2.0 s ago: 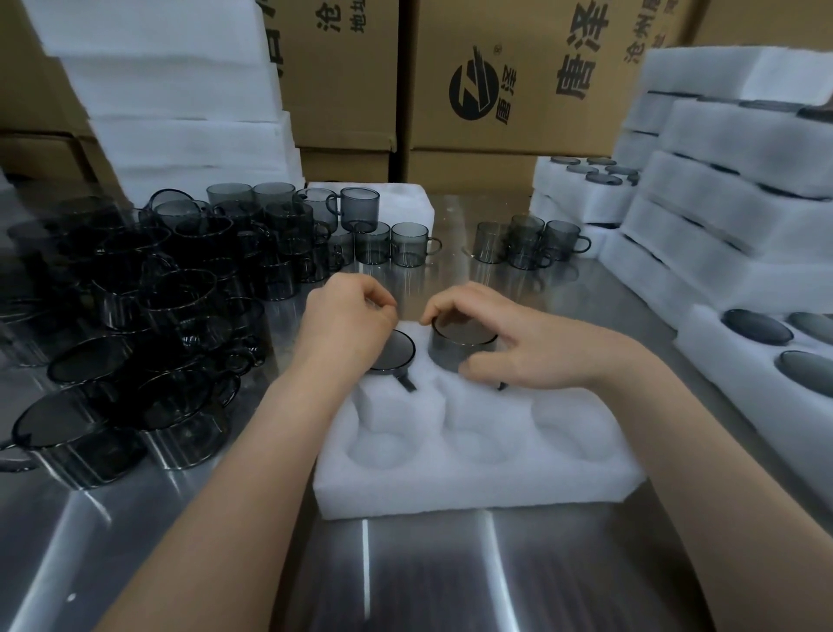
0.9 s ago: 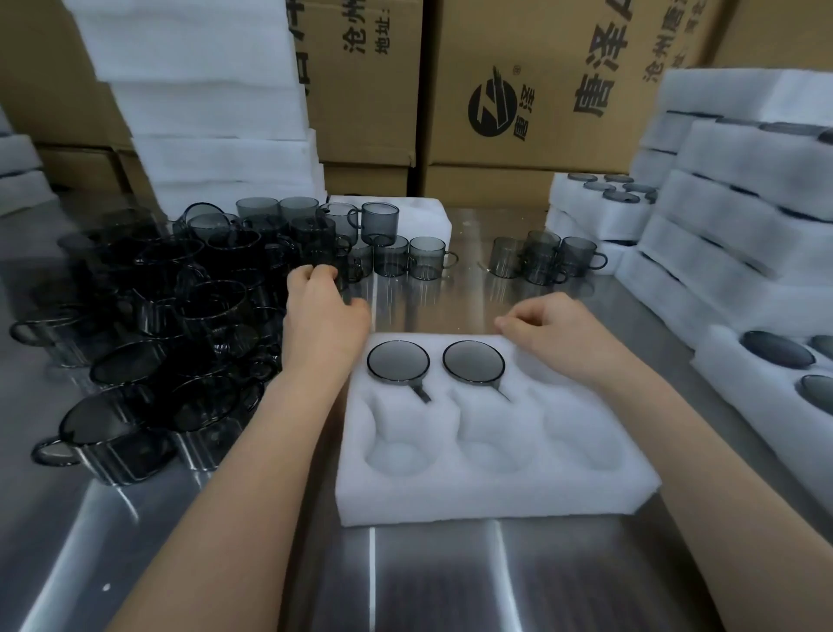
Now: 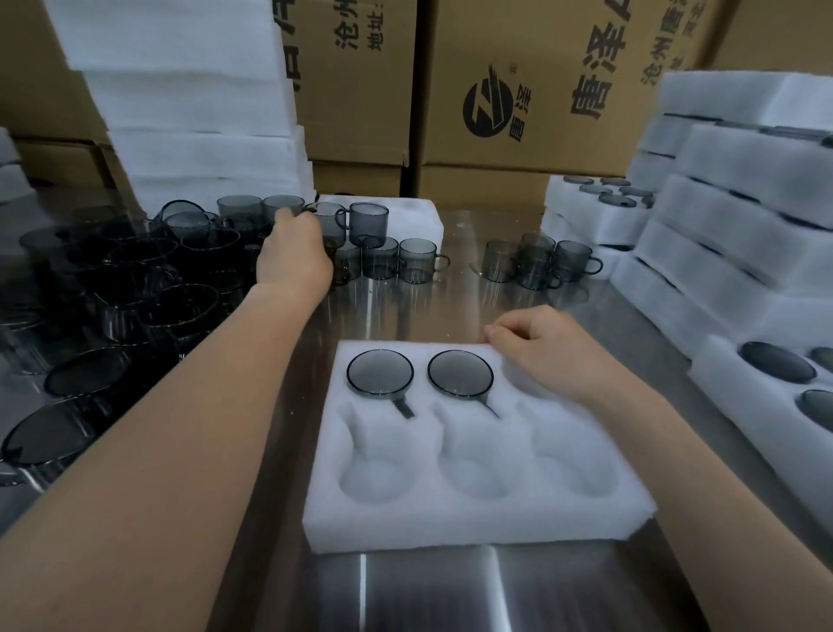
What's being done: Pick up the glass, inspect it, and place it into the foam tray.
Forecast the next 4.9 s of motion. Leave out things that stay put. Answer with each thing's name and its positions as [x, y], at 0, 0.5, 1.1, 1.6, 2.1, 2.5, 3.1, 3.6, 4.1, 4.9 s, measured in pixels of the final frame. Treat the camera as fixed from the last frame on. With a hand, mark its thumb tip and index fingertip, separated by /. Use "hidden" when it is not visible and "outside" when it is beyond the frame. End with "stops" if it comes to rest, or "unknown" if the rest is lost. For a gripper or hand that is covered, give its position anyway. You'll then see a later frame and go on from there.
smoky glass mug: [310, 228] [363, 214] [464, 276] [472, 307] [469, 294] [460, 287] [459, 292] [439, 288] [426, 283] [446, 307]
left hand: [302, 247]/[306, 240] [360, 229]/[367, 219] [458, 310]/[445, 210] [449, 338]/[466, 253] [463, 324]/[457, 252] [453, 328]/[454, 246] [466, 329]/[462, 249] [470, 328]/[442, 228] [466, 316]/[428, 241] [474, 345]/[455, 268]
right hand: [487, 323]/[500, 350] [489, 316]/[474, 318] [495, 264]/[460, 258] [490, 255]/[480, 277] [452, 312]/[462, 271] [493, 271]/[455, 255] [514, 238]/[477, 256] [455, 296]/[466, 317] [469, 303]/[464, 310] [464, 276]/[480, 340]

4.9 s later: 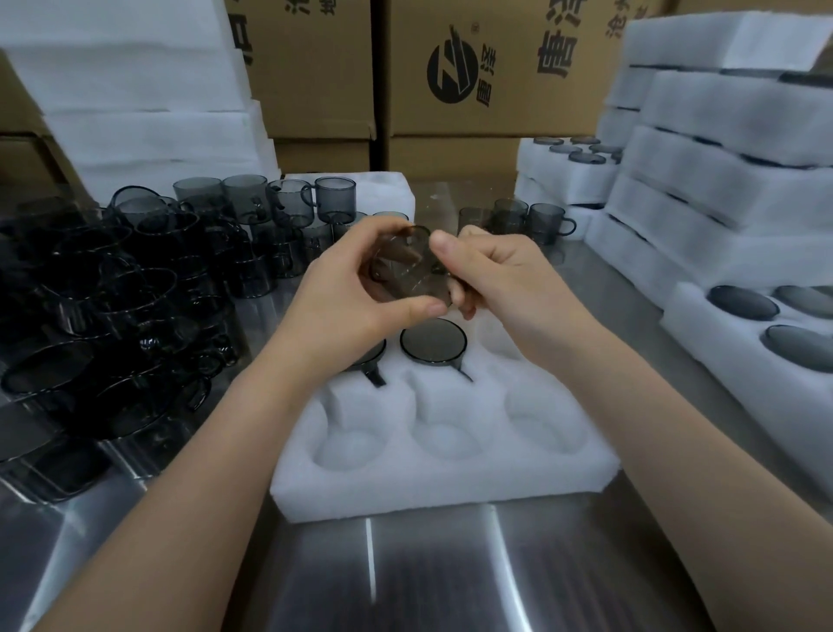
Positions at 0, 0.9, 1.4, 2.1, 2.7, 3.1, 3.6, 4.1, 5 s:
smoky glass mug: [409, 266] [414, 264] [438, 267] [440, 263] [381, 213] [424, 237] [428, 239] [439, 238] [447, 243]
left hand: [444, 306]/[420, 230] [444, 295]/[415, 214] [477, 305]/[453, 240] [464, 304]/[453, 235] [426, 241]/[382, 193] [447, 278]/[420, 192] [450, 279]/[436, 202] [444, 289]/[419, 215] [445, 294]/[441, 197]
right hand: [429, 237]/[449, 300] [424, 266]/[422, 229] [462, 219]/[467, 253] [432, 245]/[467, 247] [436, 215]/[415, 196] [444, 208]/[413, 211] [428, 213]/[419, 207] [470, 189]/[421, 198] [469, 194]/[426, 213]

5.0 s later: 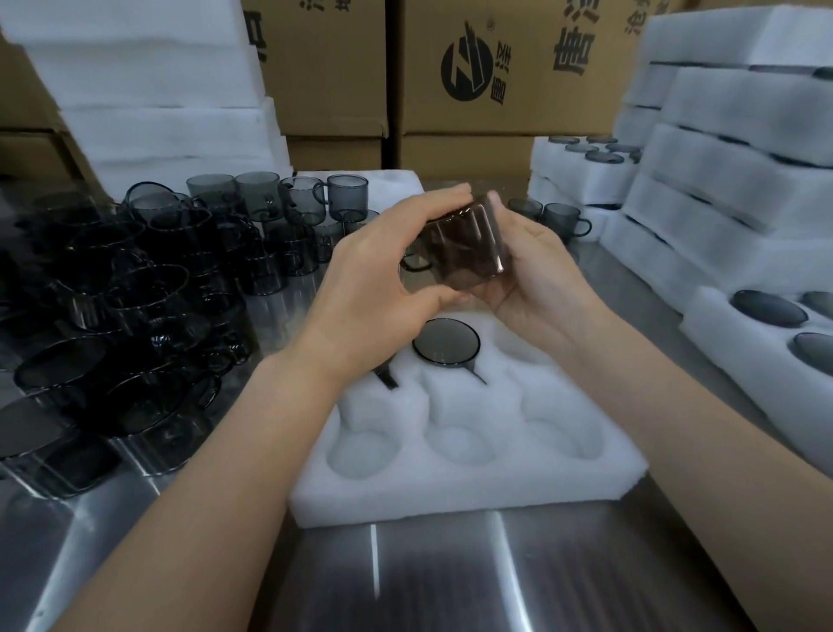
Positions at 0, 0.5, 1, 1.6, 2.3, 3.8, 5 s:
smoky glass mug: [462, 242] [451, 248] [463, 252] [434, 220] [431, 251] [522, 332] [512, 336]
left hand: [459, 295]/[457, 195] [472, 294]/[448, 185] [453, 302]/[457, 200] [462, 264]/[426, 172] [435, 243]/[437, 219] [412, 291]/[411, 304] [406, 292]/[385, 323]
right hand: [485, 192]/[441, 212] [461, 215]/[427, 221] [481, 197]/[450, 203] [471, 203]/[446, 186] [448, 231]/[434, 227] [512, 354]/[478, 335] [519, 248]/[524, 217]

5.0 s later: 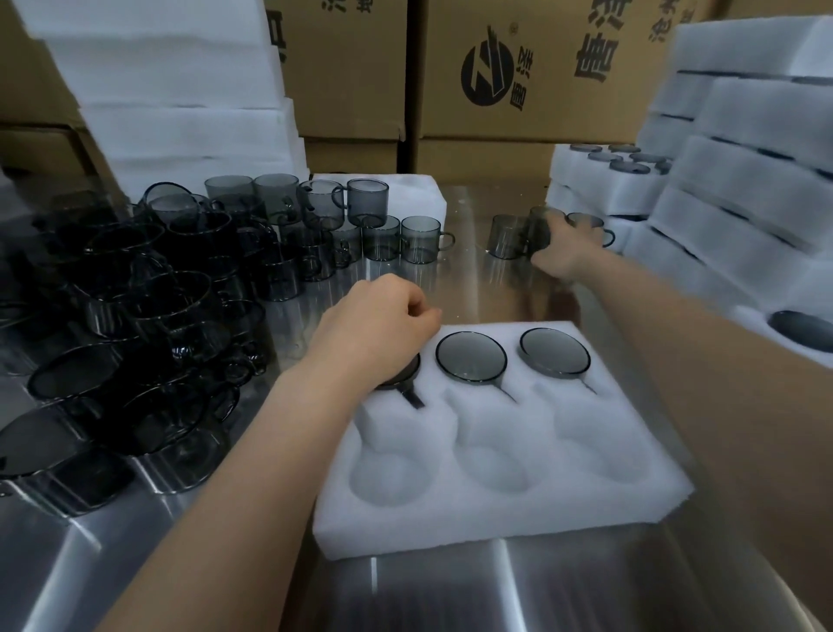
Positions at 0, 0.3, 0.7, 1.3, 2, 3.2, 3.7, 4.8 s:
smoky glass mug: [545, 237] [549, 248] [548, 259] [438, 238] [459, 263] [450, 235] [456, 272] [452, 255]
left hand: [431, 304]/[410, 336] [434, 303]/[413, 336] [439, 304]/[443, 313] [480, 296]/[425, 199] [488, 308]/[463, 219] [470, 274]/[420, 205] [480, 322]/[468, 226] [477, 297]/[438, 225]
right hand: [542, 258]/[547, 226] [560, 248]/[564, 244] [538, 239]/[549, 247] [443, 234]/[463, 215] [478, 213]/[491, 246] [494, 208]/[440, 203] [454, 244]/[475, 229] [496, 203]/[468, 221]

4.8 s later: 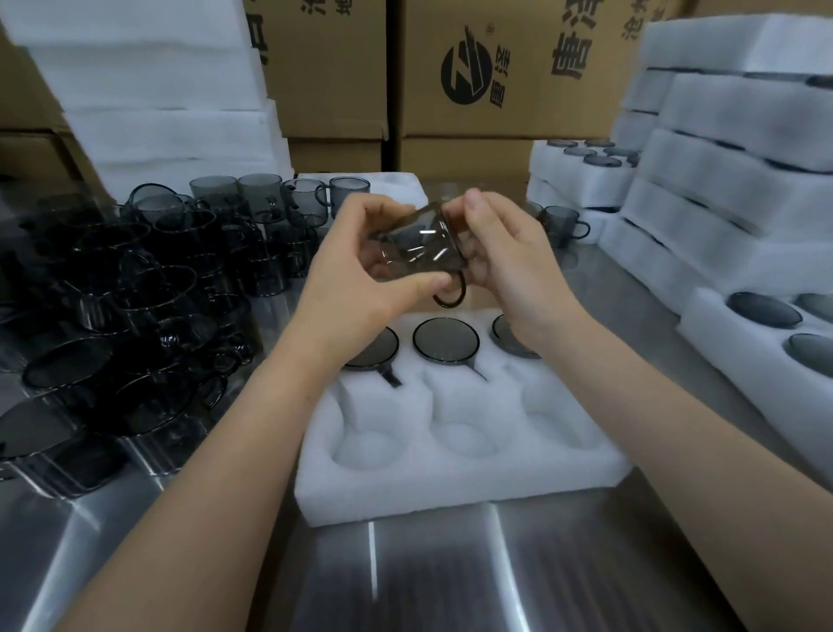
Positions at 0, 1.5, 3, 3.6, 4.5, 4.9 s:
smoky glass mug: [422, 244] [434, 259] [450, 258] [440, 257] [421, 248] [424, 237]
left hand: [446, 283]/[409, 217] [458, 296]/[448, 194] [460, 290]/[450, 190] [483, 295]/[429, 171] [386, 280]/[421, 213] [437, 263]/[424, 187]
right hand: [464, 196]/[439, 213] [434, 212]/[399, 231] [457, 199]/[418, 223] [431, 226]/[446, 227] [441, 236]/[453, 260] [461, 205]/[452, 243]

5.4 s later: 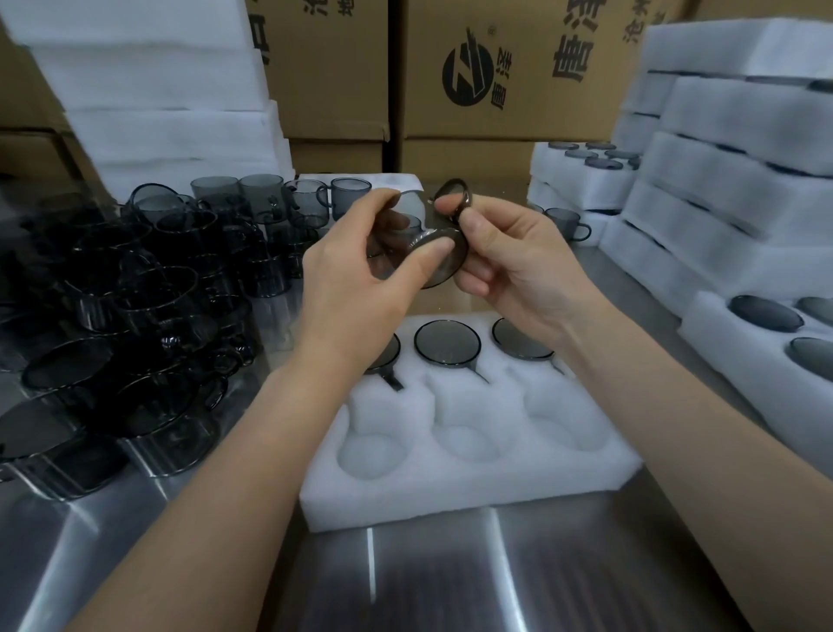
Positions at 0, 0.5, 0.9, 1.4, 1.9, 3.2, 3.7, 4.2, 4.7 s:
smoky glass mug: [422, 240] [423, 236] [422, 234] [430, 234] [445, 244] [365, 412] [345, 430] [372, 432] [372, 432]
left hand: [444, 237]/[402, 191] [424, 266]/[423, 198] [405, 260]/[424, 204] [445, 266]/[418, 185] [433, 230]/[419, 158] [354, 285]/[376, 291] [355, 284]/[377, 290] [368, 287]/[377, 297] [355, 288]/[376, 294]
right hand: [456, 219]/[435, 212] [468, 207]/[480, 256] [462, 209]/[462, 248] [483, 182]/[465, 233] [462, 186]/[404, 214] [330, 436]/[360, 393] [283, 469]/[320, 366] [352, 255]/[374, 306] [411, 245]/[409, 229]

